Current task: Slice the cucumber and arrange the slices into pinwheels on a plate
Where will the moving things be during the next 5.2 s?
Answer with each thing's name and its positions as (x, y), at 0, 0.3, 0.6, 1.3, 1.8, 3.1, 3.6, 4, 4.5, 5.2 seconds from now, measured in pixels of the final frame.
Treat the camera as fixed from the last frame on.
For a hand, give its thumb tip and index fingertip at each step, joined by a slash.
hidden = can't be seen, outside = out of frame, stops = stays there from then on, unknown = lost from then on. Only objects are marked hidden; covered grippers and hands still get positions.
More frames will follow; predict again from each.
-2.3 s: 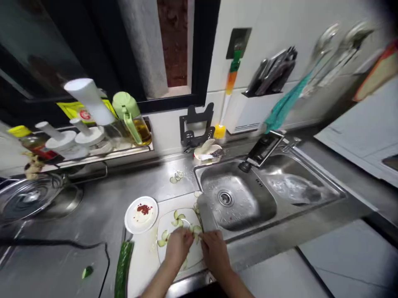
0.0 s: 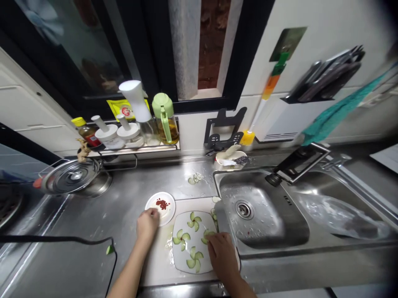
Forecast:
small red garnish piece: hidden hidden hidden (159, 215) (191, 255) hidden hidden hidden hidden hidden
left hand: (156, 212)/(157, 212) (155, 205)/(156, 207) (155, 204)/(156, 206) (159, 215)/(160, 218) (186, 257)/(188, 261) (191, 259)/(192, 265) stops
right hand: (211, 241)/(204, 237) (210, 242)/(203, 239) (211, 242)/(204, 240) (209, 247)/(201, 242) (205, 259)/(198, 255) (204, 265)/(196, 260) stops

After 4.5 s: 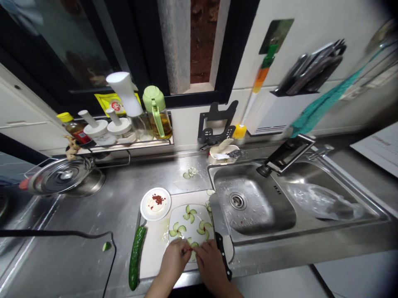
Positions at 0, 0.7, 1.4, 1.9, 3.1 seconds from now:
left hand: (187, 249)/(189, 254) (187, 250)/(189, 254) (170, 242)/(170, 243) (173, 246)/(173, 243) (173, 238)/(170, 237)
right hand: (200, 256)/(193, 250) (200, 254)/(193, 247) (213, 249)/(206, 240) (215, 240)/(214, 229) (209, 229)/(212, 225)

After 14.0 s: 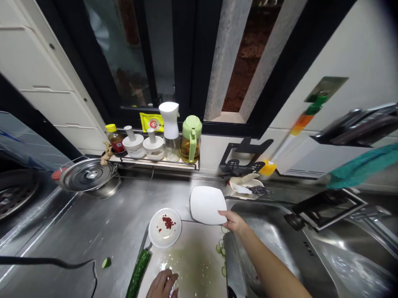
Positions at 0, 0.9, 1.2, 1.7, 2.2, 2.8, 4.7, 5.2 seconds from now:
long green cucumber: (138, 275) (138, 275) (138, 275) (139, 268) (189, 291) (174, 296) stops
black-handled kitchen knife: (233, 267) (233, 267) (233, 267) (232, 265) (227, 283) (207, 279) hidden hidden
left hand: (174, 285)/(177, 275) (174, 287)/(177, 275) (174, 288)/(178, 276) (143, 267)/(139, 254) (192, 296)/(194, 275) (192, 294)/(194, 275) (193, 292)/(196, 282) (192, 293)/(196, 282)

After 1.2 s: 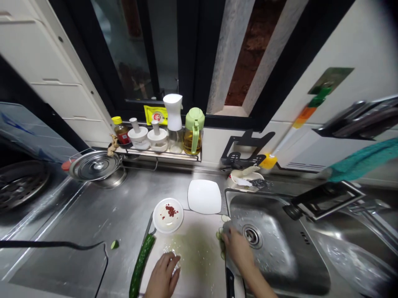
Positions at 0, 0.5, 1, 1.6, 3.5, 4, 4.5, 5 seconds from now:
long green cucumber: (141, 263) (145, 250) (191, 270) (177, 274) stops
black-handled kitchen knife: (230, 263) (230, 248) (225, 262) (207, 259) hidden hidden (205, 258) (202, 255)
left hand: (177, 268)/(181, 257) (149, 249)/(145, 238) (193, 274)/(195, 257) (193, 273)/(195, 257) (194, 271)/(197, 263) stops
right hand: (224, 233)/(225, 231) (229, 271)/(230, 262) (232, 292)/(229, 275) (216, 294)/(209, 277) unknown

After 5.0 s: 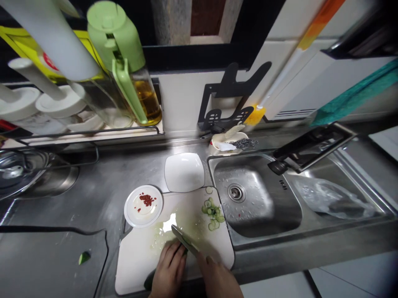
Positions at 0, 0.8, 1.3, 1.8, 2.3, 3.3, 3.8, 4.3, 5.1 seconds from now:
black-handled kitchen knife: (187, 243) (194, 256) hidden hidden (189, 246) (193, 254) hidden hidden (187, 242)
right hand: (212, 267)/(197, 257) (227, 287)/(208, 274) unknown

